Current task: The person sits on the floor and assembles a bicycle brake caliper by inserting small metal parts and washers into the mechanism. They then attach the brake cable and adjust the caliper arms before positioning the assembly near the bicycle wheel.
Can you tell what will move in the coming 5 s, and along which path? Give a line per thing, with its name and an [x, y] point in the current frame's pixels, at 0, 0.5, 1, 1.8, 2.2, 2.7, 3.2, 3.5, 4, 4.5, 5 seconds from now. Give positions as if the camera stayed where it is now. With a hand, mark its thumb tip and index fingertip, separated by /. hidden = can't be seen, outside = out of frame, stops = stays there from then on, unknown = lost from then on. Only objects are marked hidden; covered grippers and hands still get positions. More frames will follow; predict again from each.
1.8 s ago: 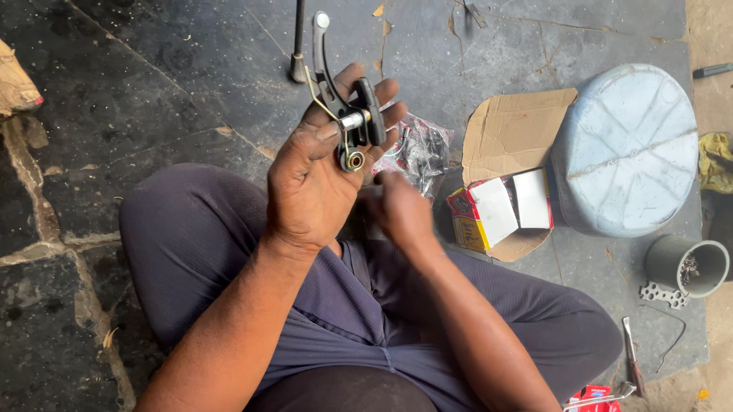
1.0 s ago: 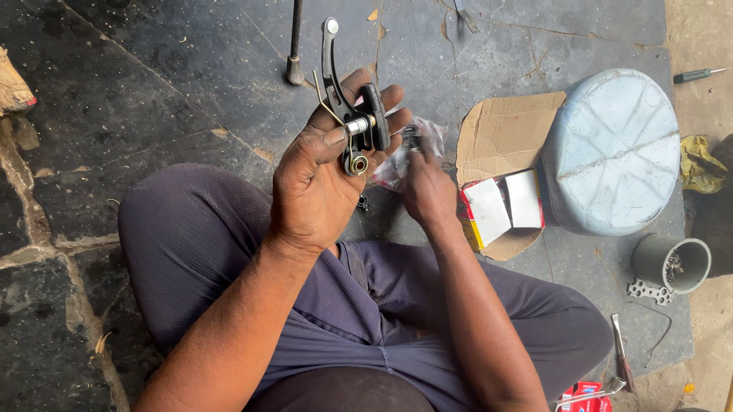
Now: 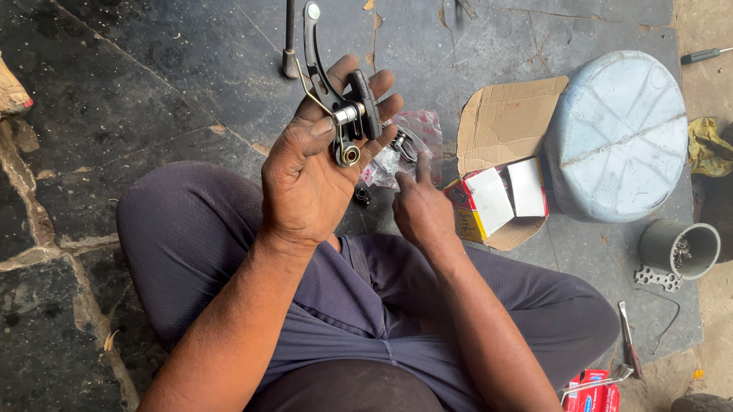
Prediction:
black brake arm with pad, spring and round silver bolt: [334, 101] [346, 108] [333, 130] [286, 202] [268, 234] [255, 224] [261, 218] [258, 220] [259, 217] [248, 225] [256, 217]
black brake arm with pad and silver cable bracket: [403, 144] [403, 144] hidden hidden [378, 159] [379, 162] [379, 162] [379, 162] [379, 162] [379, 162] [371, 165]
clear plastic bag with red print: [403, 150] [431, 170] [412, 180] [387, 231] [387, 234] [372, 221] [371, 202] [373, 196] [368, 203] [367, 200] [369, 195]
left hand: [325, 128]/[353, 59] [338, 146]/[368, 64] [321, 167]/[355, 79] [233, 238]/[309, 143] [218, 267]/[294, 181] [210, 257]/[277, 168] [224, 248]/[278, 171] [223, 248]/[275, 173] [230, 238]/[277, 175] [213, 250]/[264, 183] [228, 242]/[273, 177]
right hand: [399, 198]/[399, 174] [380, 227]/[378, 208] [401, 172]/[405, 147] [368, 185]/[377, 176] [382, 184]/[383, 173] [413, 177]/[411, 168] [392, 204]/[402, 177] [393, 208]/[409, 168] [359, 199]/[364, 182] [375, 198]/[378, 190] [363, 199]/[372, 186]

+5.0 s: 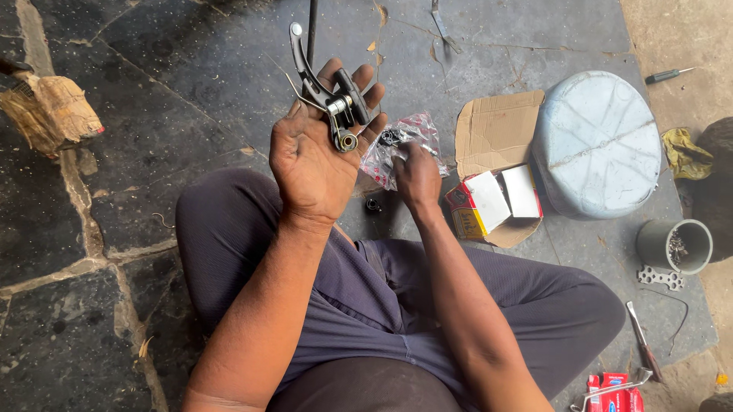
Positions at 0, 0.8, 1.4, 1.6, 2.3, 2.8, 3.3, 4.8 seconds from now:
black brake arm with pad, spring and round silver bolt: [324, 97] [312, 97] [301, 111] [293, 116] [260, 121] [287, 88] [295, 106] [360, 105]
black brake arm with pad and silver cable bracket: [395, 138] [405, 127] [416, 130] [411, 125] hidden hidden hidden hidden
left hand: [302, 113]/[338, 64] [287, 110]/[326, 64] [276, 122]/[313, 75] [267, 127]/[306, 79] [233, 140]/[265, 88] [259, 103]/[295, 58] [270, 123]/[302, 82] [336, 111]/[372, 71]
right hand: [394, 156]/[402, 145] [393, 133]/[395, 125] [449, 136]/[436, 125] [437, 147]/[431, 128] [337, 178]/[335, 170] [349, 176]/[342, 165] [346, 186]/[345, 176] [425, 133]/[422, 128]

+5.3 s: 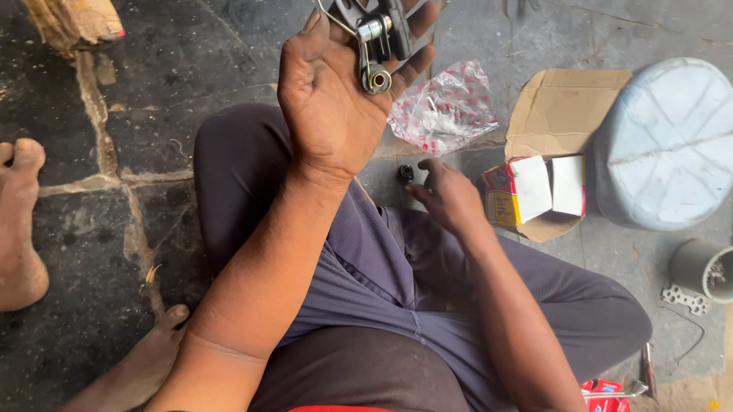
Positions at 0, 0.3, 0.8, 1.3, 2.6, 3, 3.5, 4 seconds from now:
black brake arm with pad, spring and round silver bolt: [361, 23] outside outside outside [508, 53] [517, 73] [519, 79] [516, 101]
small black round spring cap: [404, 174] [415, 164] [440, 143] [462, 137] [485, 146] [484, 146] [478, 149] [474, 156]
left hand: [314, 27]/outside [317, 8]/outside outside outside [509, 89]/[518, 14] [510, 120]/[521, 31] [502, 107]/[530, 37] [504, 129]/[534, 62]
right hand: [410, 187]/[426, 166] [406, 169]/[422, 156] [436, 143]/[442, 129] [473, 145]/[489, 118] [538, 143]/[508, 137] [529, 145]/[495, 123] [525, 137]/[505, 147] [514, 149]/[503, 160]

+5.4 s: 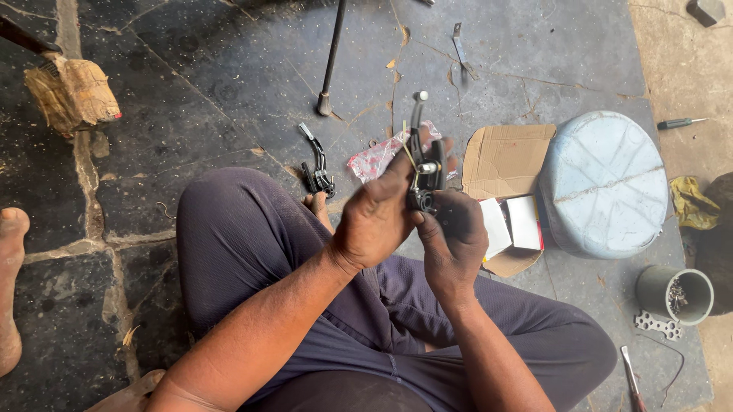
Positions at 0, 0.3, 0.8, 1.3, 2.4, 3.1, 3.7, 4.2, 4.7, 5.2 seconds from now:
black brake arm with pad, spring and round silver bolt: [421, 158] [445, 155] [412, 113] [303, 81] [317, 66] [323, 93] [344, 96] [341, 100] [341, 107] [346, 104]
small black round spring cap: [424, 200] [435, 197] [376, 153] [307, 101] [323, 117] [327, 138] [344, 143] [343, 147] [342, 150] [347, 143]
clear plastic bag with red print: [395, 158] [395, 158] [395, 158] [395, 158] [395, 158] [395, 158] [395, 158] [395, 158] [404, 189] [396, 184]
left hand: [401, 189]/[428, 128] [449, 210]/[457, 155] [398, 151]/[429, 130] [303, 107]/[306, 84] [317, 111]/[331, 94] [329, 136]/[336, 116] [336, 138]/[354, 123] [332, 146]/[349, 121] [330, 149]/[349, 124] [335, 140]/[355, 117]
right hand: [417, 214]/[436, 196] [436, 210]/[453, 196] [474, 191]/[478, 180] [397, 213]/[398, 206] [357, 207]/[363, 195] [362, 220]/[367, 211] [382, 209]/[385, 203] [413, 199]/[424, 195] [411, 190]/[422, 188] [410, 195]/[416, 186]

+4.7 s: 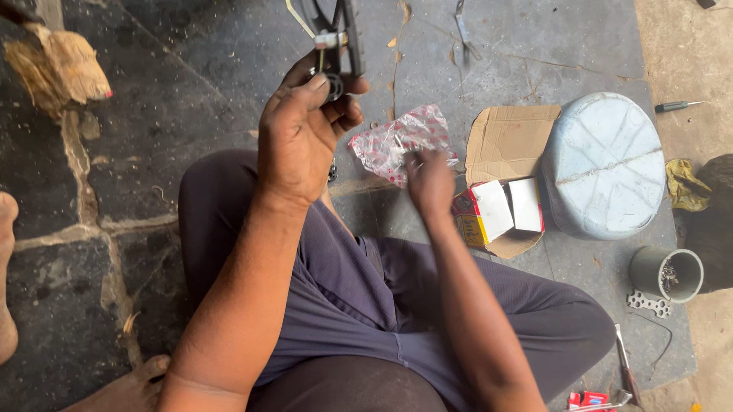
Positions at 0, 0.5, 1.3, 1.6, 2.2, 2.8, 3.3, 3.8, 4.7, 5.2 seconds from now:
black brake arm with pad, spring and round silver bolt: [329, 30] [335, 27] [311, 23] [270, 8] [296, 19] [302, 50] [307, 32] [301, 23] [289, 19] [297, 42]
small black round spring cap: [331, 87] [337, 77] [318, 81] [286, 59] [306, 69] [305, 86] [316, 82] [315, 76] [307, 74] [316, 94]
clear plastic bag with red print: [402, 144] [401, 144] [409, 149] [394, 146] [397, 142] [403, 154] [407, 146] [415, 143] [412, 147] [466, 156]
curved silver cable guide tube: hidden hidden hidden hidden hidden hidden hidden [435, 138] [349, 176] [349, 176]
small whitish plastic packet: [397, 154] [384, 150] [369, 145] [353, 135] stops
left hand: [317, 84]/[339, 55] [322, 73]/[347, 46] [303, 76]/[322, 49] [266, 58]/[290, 35] [288, 65]/[311, 38] [286, 78]/[306, 58] [299, 78]/[322, 62] [297, 75]/[322, 47] [289, 72]/[309, 49] [305, 99]/[325, 63]
right hand: [408, 156]/[419, 156] [406, 163]/[413, 153] [366, 127]/[365, 121] [405, 143]/[407, 141] [398, 142]/[407, 145] [377, 173]/[417, 145] [395, 157]/[408, 159] [420, 150]/[424, 145] [375, 162]/[405, 153] [542, 161]/[517, 121]

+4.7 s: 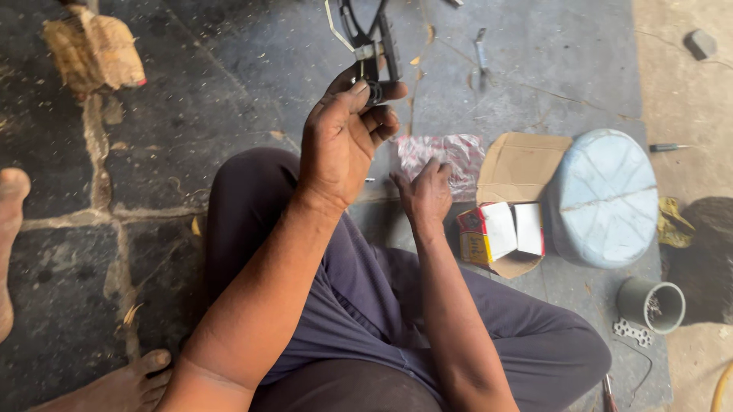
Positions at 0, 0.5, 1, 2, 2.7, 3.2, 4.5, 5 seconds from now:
black brake arm with pad, spring and round silver bolt: [364, 42] [375, 65] [428, 40] [461, 166] [495, 160] [496, 166] [479, 205] [492, 187]
small black round spring cap: [372, 93] [383, 113] [426, 96] [453, 198] [484, 194] [486, 198] [473, 237] [483, 222]
clear plastic bag with red print: [439, 165] [489, 168] [548, 72] stops
open red and yellow cardboard box: [505, 230] [505, 230] [505, 230] [507, 260] [528, 261] [531, 265] [540, 264] [656, 266]
red-printed plastic bag of dark brake parts: hidden hidden hidden hidden [538, 265] [546, 271] [547, 265] [665, 266]
left hand: [357, 90]/[377, 71] [374, 117]/[395, 86] [415, 99]/[436, 70] [447, 196]/[461, 179] [480, 193]/[492, 176] [482, 197]/[495, 182] [467, 238]/[485, 216] [476, 221]/[497, 197]
right hand: [398, 175]/[426, 169] [570, 191]/[548, 152] [596, 183]/[586, 188] [516, 261]/[517, 250] [558, 265]/[552, 258] [557, 272]/[555, 264] [608, 272]/[599, 267] [702, 310]/[723, 299]

